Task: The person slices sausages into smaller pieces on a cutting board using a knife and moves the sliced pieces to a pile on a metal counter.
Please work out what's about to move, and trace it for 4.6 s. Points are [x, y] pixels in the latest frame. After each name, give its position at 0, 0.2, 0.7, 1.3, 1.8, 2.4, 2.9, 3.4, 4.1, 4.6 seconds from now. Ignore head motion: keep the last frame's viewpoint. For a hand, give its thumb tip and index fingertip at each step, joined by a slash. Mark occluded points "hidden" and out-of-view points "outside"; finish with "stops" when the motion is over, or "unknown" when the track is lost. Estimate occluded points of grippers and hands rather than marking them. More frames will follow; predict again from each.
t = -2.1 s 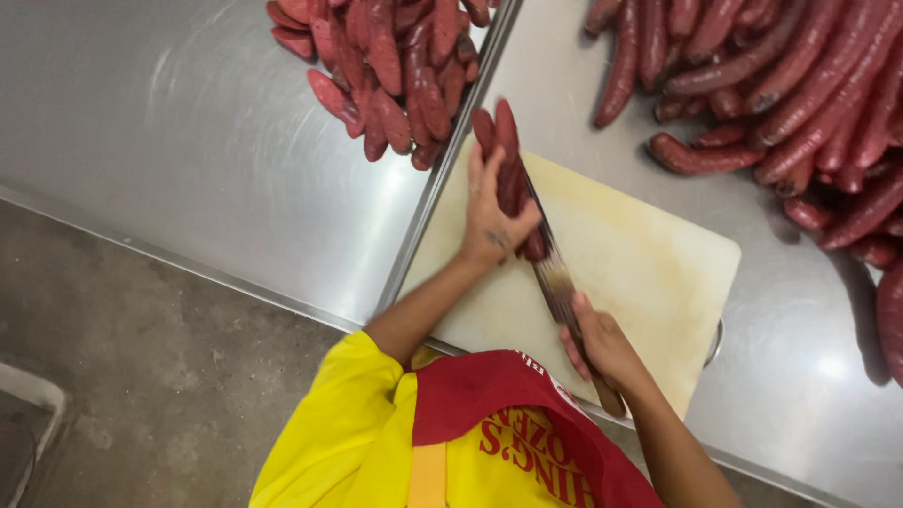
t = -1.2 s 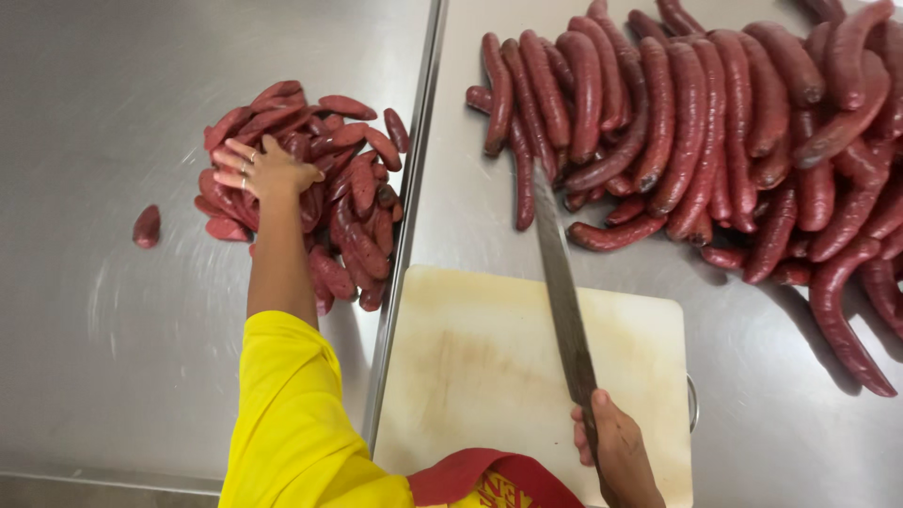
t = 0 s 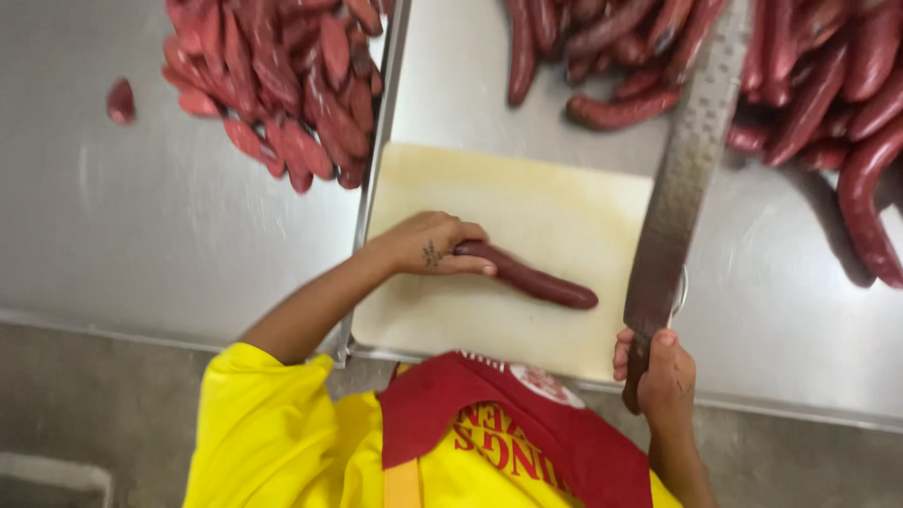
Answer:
long kitchen knife: [681, 198] [596, 259] [587, 345] [478, 273] [595, 382] [510, 302] [462, 271] [564, 366] [522, 328] [430, 248]
dark red sausage: [508, 268] [480, 268] [443, 265] [430, 271] [440, 271] [445, 275] [444, 279] [449, 279] [456, 275] [457, 270]
left hand: [487, 273]/[478, 250] [445, 271]/[444, 247] [511, 309]/[508, 296] [505, 311]/[498, 304] [496, 310]/[493, 298] [477, 306]/[471, 294] [471, 310]/[470, 296] [458, 302]/[455, 291] [448, 293]/[444, 281] [446, 293]/[445, 280]
right hand: [674, 331]/[628, 338] [645, 355]/[620, 370] [660, 398]/[676, 420] [545, 328]/[550, 337] [668, 442]/[683, 461] [587, 373]/[589, 368] [519, 328]/[531, 332] [645, 438]/[676, 458] [600, 392]/[624, 410] [482, 298]/[495, 317]

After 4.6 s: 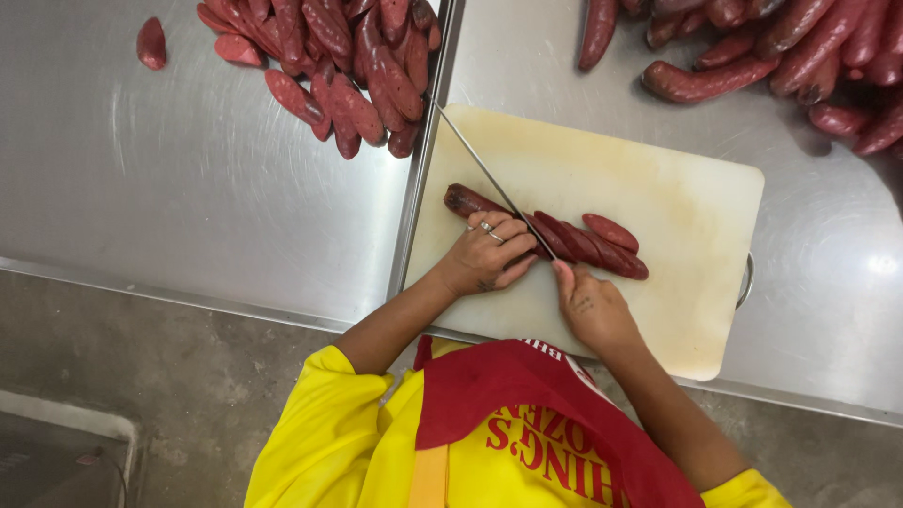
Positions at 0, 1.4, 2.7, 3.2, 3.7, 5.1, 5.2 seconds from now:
long kitchen knife: [511, 205] [526, 238] [521, 235] [677, 323] [641, 286] [521, 266] [536, 283]
dark red sausage: [543, 234] [574, 236] [571, 222] [556, 229] [555, 233] [578, 239] [578, 239]
left hand: [529, 258]/[532, 244] [508, 239]/[507, 225] [484, 211]/[471, 192] [479, 186]/[470, 158] [489, 217]/[483, 180] [489, 245]/[475, 227] [490, 245]/[475, 228]
right hand: [564, 266]/[572, 287] [569, 310]/[583, 319] [572, 275]/[582, 318] [719, 375]/[696, 425] [683, 361]/[654, 398] [567, 345]/[574, 332] [593, 350]/[594, 373]

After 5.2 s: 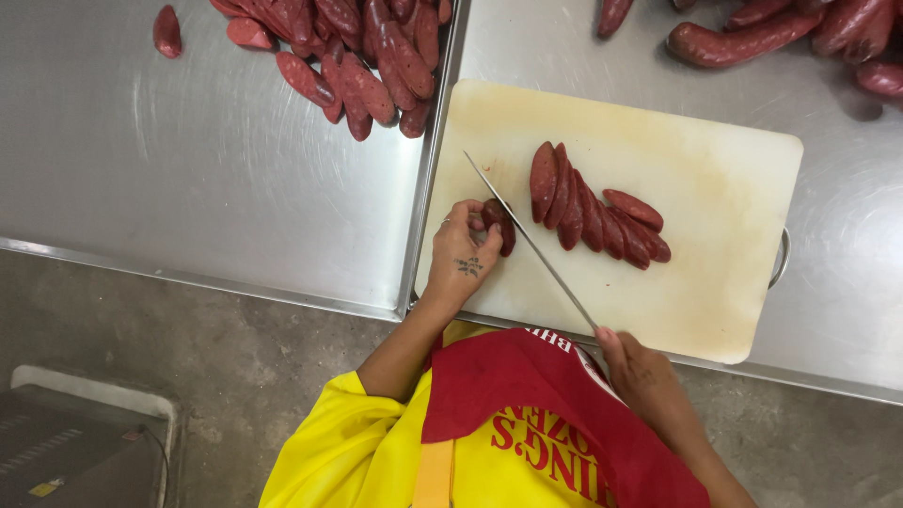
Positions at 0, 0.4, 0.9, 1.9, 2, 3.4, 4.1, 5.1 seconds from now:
long kitchen knife: [547, 265] [533, 245] [603, 250] [572, 253] [555, 228] [658, 187] [643, 194] [656, 180]
dark red sausage: [591, 217] [591, 217] [591, 217] [495, 169] [467, 149] hidden hidden hidden
oval sausage end slice: [634, 209] [634, 209] [634, 209] [634, 209] [634, 209] [480, 69] [469, 88] [466, 63]
left hand: [498, 227]/[483, 209] [504, 233]/[475, 192] [498, 232]/[477, 190] [531, 166]/[471, 123] [506, 141]/[441, 101] [521, 59]/[515, 26] [531, 121]/[522, 95] [488, 62]/[464, 40]
right hand: [608, 335]/[609, 358] [588, 309]/[590, 342] [658, 323]/[630, 361] [605, 271]/[602, 322] [587, 245]/[587, 297] [708, 251]/[724, 269] [737, 263]/[725, 252] [694, 287]/[718, 271]

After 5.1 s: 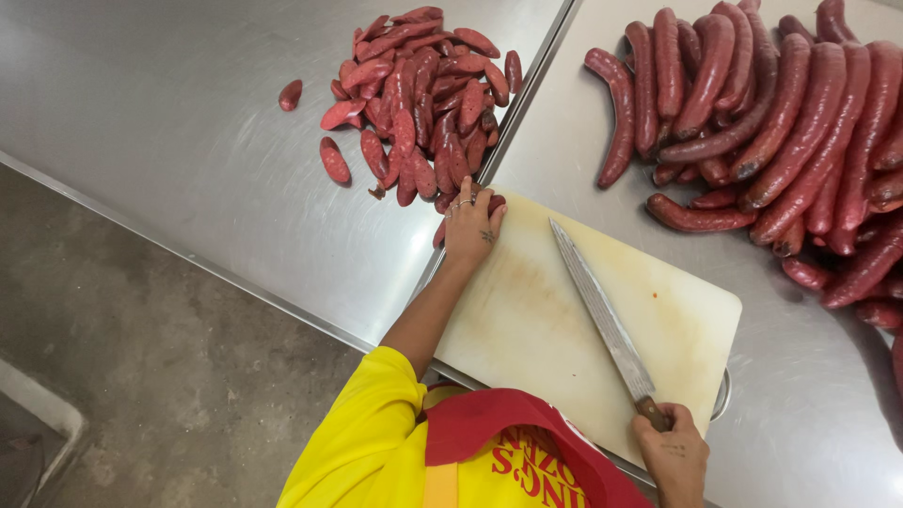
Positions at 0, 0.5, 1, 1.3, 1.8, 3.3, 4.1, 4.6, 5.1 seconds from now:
long kitchen knife: [612, 325] [640, 348] [637, 340] [637, 341] [637, 339] [646, 337] [646, 332] [643, 337] [647, 343]
left hand: [504, 209]/[490, 191] [504, 209]/[490, 190] [503, 214]/[488, 196] [503, 213]/[489, 195] [501, 210]/[487, 193] [489, 212]/[494, 192] [447, 204]/[472, 185] [466, 182]/[478, 154] [485, 199]/[492, 183]
right hand: [640, 419]/[659, 411] [660, 427]/[678, 431] [657, 433]/[680, 432] [653, 436]/[675, 434] [652, 434]/[677, 432] [661, 431]/[686, 430] [663, 428]/[685, 427] [660, 434]/[685, 430] [664, 439]/[688, 438]

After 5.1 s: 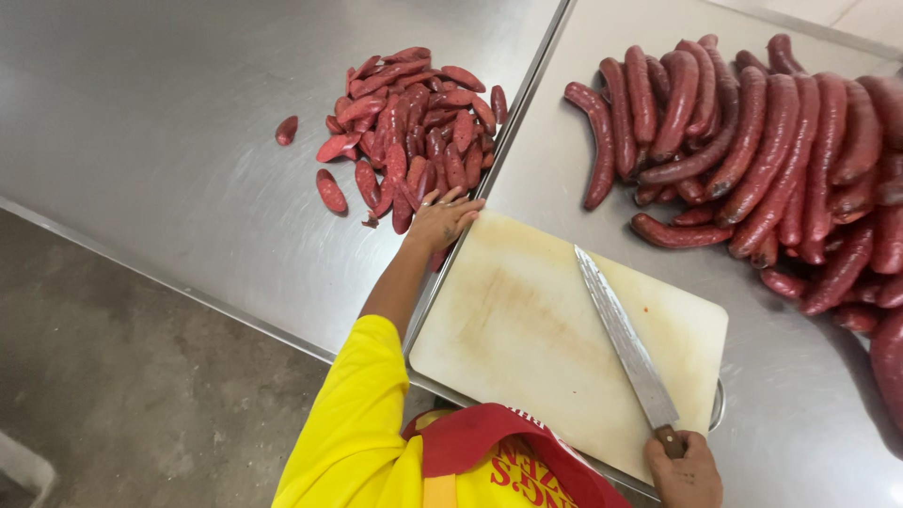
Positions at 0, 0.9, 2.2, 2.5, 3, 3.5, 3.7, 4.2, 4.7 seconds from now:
long kitchen knife: [632, 350] [634, 355] [689, 320] [808, 399] [859, 429] [820, 379] [843, 383] [717, 338] [668, 356]
curved dark red sausage: [604, 138] [604, 138] [604, 138] [604, 138] [603, 140] [572, 164] [565, 213] [521, 327] [520, 281]
left hand: [474, 217]/[480, 203] [438, 233]/[442, 212] [506, 260]/[501, 242] [508, 261]/[507, 240] [612, 196]/[595, 162] [586, 177]/[565, 190] [580, 237]/[573, 230] [498, 329]/[533, 290] [550, 292]/[524, 279]
right hand: [654, 442]/[678, 441] [654, 446]/[678, 446] [646, 420]/[650, 428] [683, 446]/[680, 452] [668, 444]/[662, 461] [672, 430]/[664, 445] [672, 428]/[665, 440] [658, 421]/[659, 443] [652, 450]/[668, 473]

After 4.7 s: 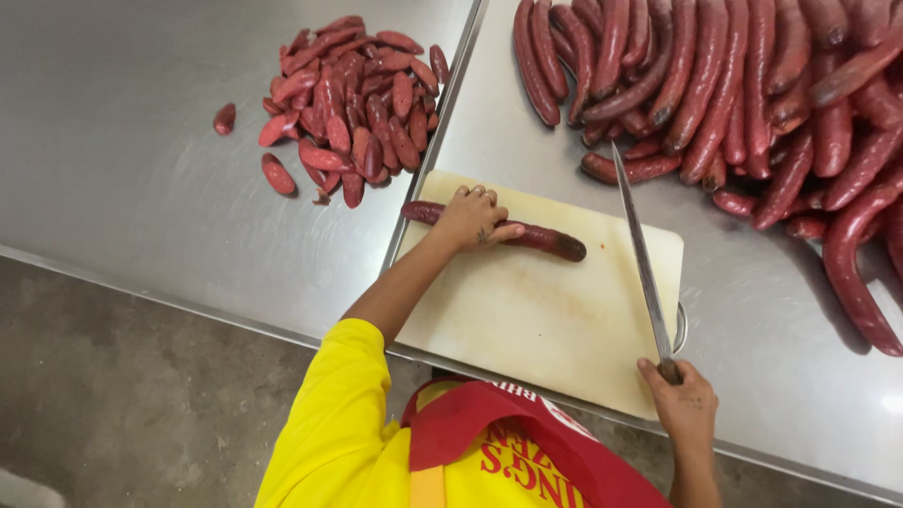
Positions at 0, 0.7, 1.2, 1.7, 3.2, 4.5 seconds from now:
long kitchen knife: [645, 271] [618, 264] [604, 270] [613, 287] [612, 281] [648, 381]
curved dark red sausage: [494, 227] [473, 256] [466, 243] [457, 263] [491, 295] [484, 294]
left hand: [523, 231]/[498, 224] [542, 300]/[519, 269] [524, 286]/[496, 248] [530, 289]/[501, 264] [560, 351]/[573, 326] [556, 339]/[548, 324]
right hand: [642, 361]/[660, 379] [627, 347]/[644, 358] [627, 350]/[647, 351] [631, 364]/[655, 365] [633, 355]/[664, 355] [752, 442]/[772, 473]

